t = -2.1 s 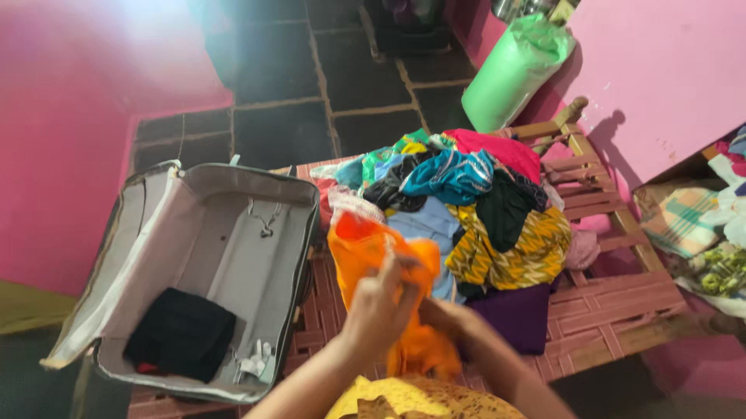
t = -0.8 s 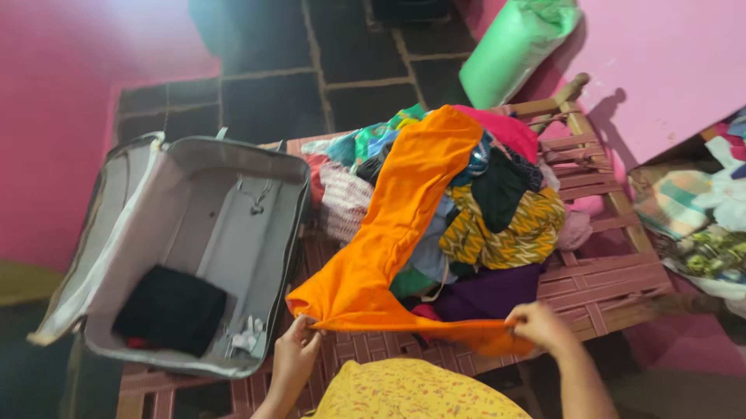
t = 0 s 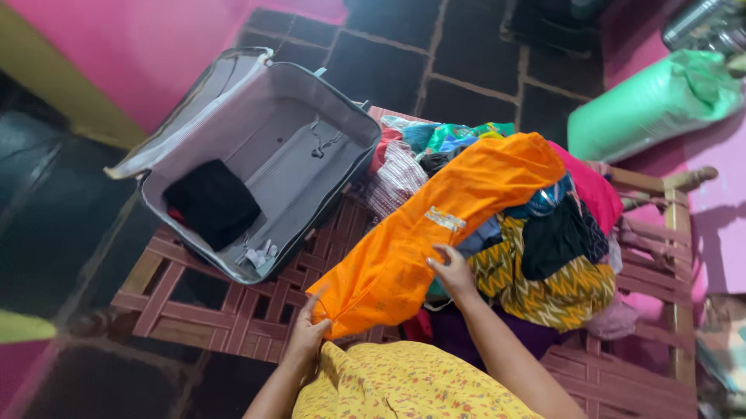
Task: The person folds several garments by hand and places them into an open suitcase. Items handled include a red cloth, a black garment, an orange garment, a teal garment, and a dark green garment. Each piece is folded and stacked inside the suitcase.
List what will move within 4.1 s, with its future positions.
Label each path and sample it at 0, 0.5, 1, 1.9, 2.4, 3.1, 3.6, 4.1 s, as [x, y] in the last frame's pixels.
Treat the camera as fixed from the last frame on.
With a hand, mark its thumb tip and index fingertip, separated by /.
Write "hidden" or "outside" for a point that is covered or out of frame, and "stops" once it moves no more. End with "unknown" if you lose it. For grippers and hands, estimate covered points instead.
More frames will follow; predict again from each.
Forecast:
orange garment: [416, 239] [427, 231] [428, 226] [486, 216] [489, 238] [508, 228] [531, 244] [496, 241]
left hand: [331, 324]/[327, 291] [350, 331]/[330, 291] [348, 331]/[328, 298] [429, 261]/[405, 231] [482, 207]/[465, 178] [470, 267]/[483, 253] [484, 252]/[492, 194] [469, 239]/[472, 231]
right hand: [426, 256]/[434, 241] [445, 236]/[446, 233] [452, 211]/[455, 200] [449, 268]/[424, 264] [483, 301]/[472, 281] [546, 285]/[547, 258] [567, 267]/[557, 245] [586, 208]/[565, 189]

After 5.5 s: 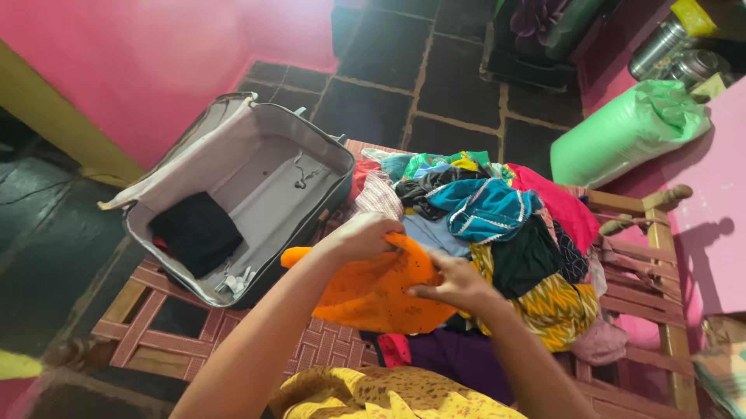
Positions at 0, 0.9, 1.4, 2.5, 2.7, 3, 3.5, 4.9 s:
orange garment: [375, 285] [401, 250] [402, 249] [377, 271] [357, 269] [315, 267] [203, 204] [205, 221]
teal garment with white trim: [484, 208] [484, 208] [484, 208] [484, 208] [484, 208] [484, 208] [484, 208] [512, 218]
left hand: [393, 251]/[398, 237] [382, 290]/[363, 273] [359, 252]/[372, 229] [354, 287]/[344, 265] [345, 283]/[332, 250] [288, 286]/[286, 258] [201, 242]/[173, 228] [323, 281]/[337, 266]
right hand: [418, 287]/[423, 251] [438, 241]/[432, 227] [455, 247]/[437, 227] [422, 262]/[395, 265] [404, 281]/[367, 289] [372, 254]/[335, 265] [223, 198]/[224, 191] [479, 222]/[499, 222]

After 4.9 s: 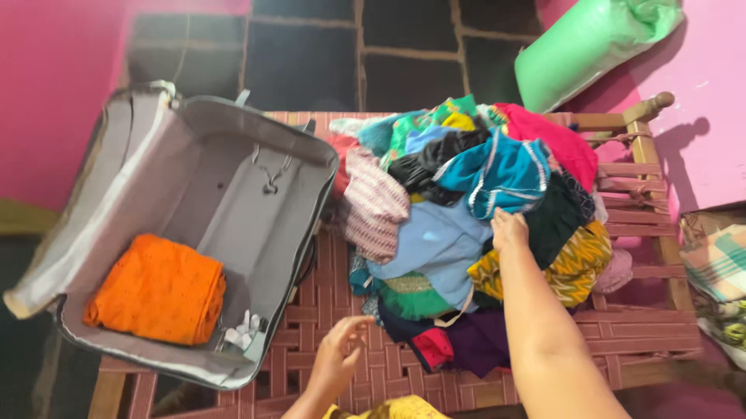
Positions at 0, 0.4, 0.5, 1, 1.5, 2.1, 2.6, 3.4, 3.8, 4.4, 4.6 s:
teal garment with white trim: [499, 172] [436, 213] [418, 243] [409, 319] [431, 308] [395, 344] [460, 307] [406, 314] [423, 311] [438, 321] [446, 320]
left hand: [360, 343]/[370, 320] [438, 345]/[439, 302] [456, 351]/[467, 324] [480, 365]/[463, 338] [417, 399]/[403, 372] [439, 416]/[426, 387] [329, 361]/[326, 341] [473, 363]/[465, 348] [446, 307]/[445, 296] [569, 334]/[570, 320] [588, 333]/[577, 316]
right hand: [495, 205]/[513, 197] [446, 340]/[439, 330] [457, 377]/[458, 364] [564, 323]/[566, 313] [634, 321]/[643, 304] [529, 397]/[524, 388] outside [548, 352]/[546, 334] [606, 322]/[608, 311] [601, 331]/[598, 328] [589, 326]/[583, 320]

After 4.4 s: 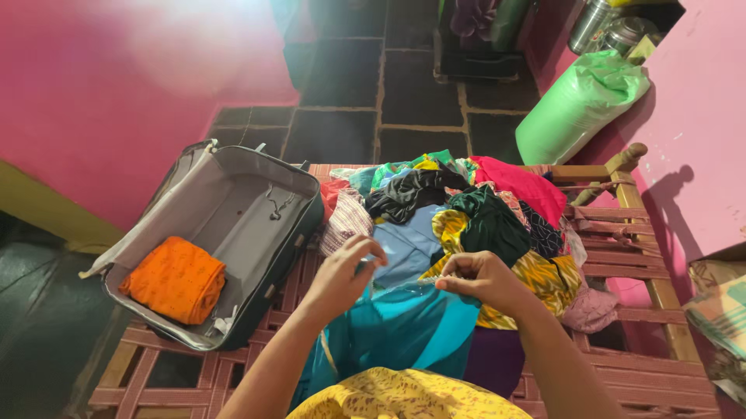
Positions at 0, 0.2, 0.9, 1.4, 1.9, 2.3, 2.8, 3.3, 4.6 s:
teal garment with white trim: [396, 332] [410, 333] [429, 324] [401, 293] [413, 331] [395, 307] [327, 301] [318, 306] [361, 295]
left hand: [387, 270]/[392, 261] [417, 279]/[415, 269] [414, 287]/[417, 264] [266, 222]/[265, 216] [409, 291]/[408, 270] [339, 244]/[340, 237] [316, 243]/[324, 235] [253, 211]/[258, 207] [304, 250]/[308, 244]
right hand: [435, 283]/[443, 286] [430, 281]/[434, 281] [464, 292]/[466, 287] [513, 295]/[507, 286] [427, 290]/[432, 279] [472, 292]/[472, 287] [378, 290]/[374, 274] [417, 326]/[423, 321] [422, 278]/[420, 262]

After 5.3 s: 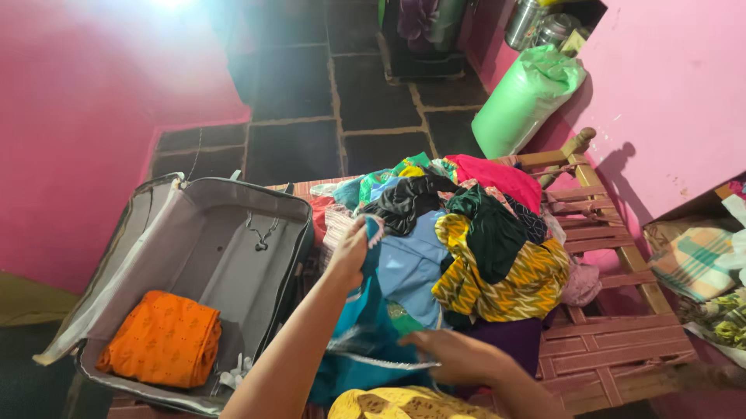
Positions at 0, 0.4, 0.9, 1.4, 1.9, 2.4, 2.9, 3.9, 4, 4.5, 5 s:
teal garment with white trim: [367, 338] [404, 350] [418, 357] [440, 353] [458, 353] [449, 326] [452, 312] [481, 299] [471, 295] [461, 290] [476, 290]
left hand: [374, 219]/[381, 222] [402, 252]/[405, 258] [429, 301]/[424, 297] [459, 300]/[460, 295] [452, 318]/[460, 314] [449, 337]/[435, 331] [356, 340]/[344, 340] [343, 335]/[336, 338] [327, 338]/[314, 345] [445, 342]/[426, 334] [410, 340]/[407, 340]
right hand: [429, 371]/[400, 343] [432, 326]/[421, 318] [452, 327]/[449, 321] [476, 313]/[472, 307] [488, 295]/[480, 292] [498, 255]/[492, 250] [555, 197]/[557, 187] [586, 168]/[592, 158] [586, 170]/[593, 158] [538, 181]/[543, 168] [599, 164]/[610, 151]

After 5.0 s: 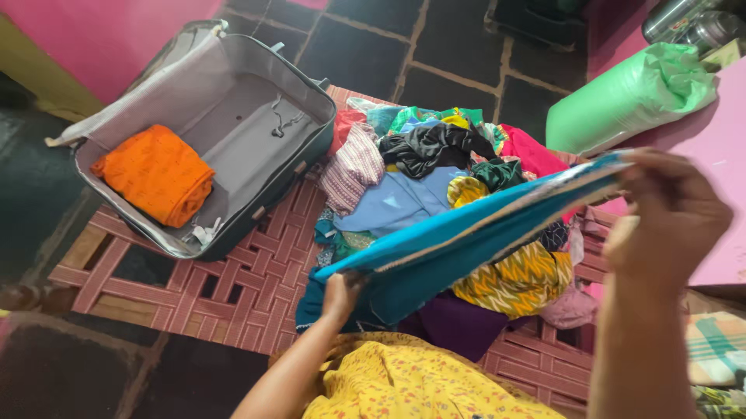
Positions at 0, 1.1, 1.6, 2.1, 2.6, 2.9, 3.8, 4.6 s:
teal garment with white trim: [437, 256] [417, 314] [395, 304] [444, 293] [430, 279] [427, 274] [379, 231] [307, 270]
left hand: [364, 277]/[362, 276] [419, 265]/[418, 261] [414, 265]/[409, 255] [412, 279]/[419, 239] [348, 264]/[345, 251] [322, 247]/[323, 238] [259, 276]/[269, 275] [298, 243]/[302, 237]
right hand: [626, 175]/[646, 163] [434, 277]/[430, 274] [432, 284]/[432, 278] [495, 253]/[490, 243] [588, 235]/[591, 226] [602, 246]/[609, 240] [450, 130]/[445, 119] [332, 242]/[329, 234]

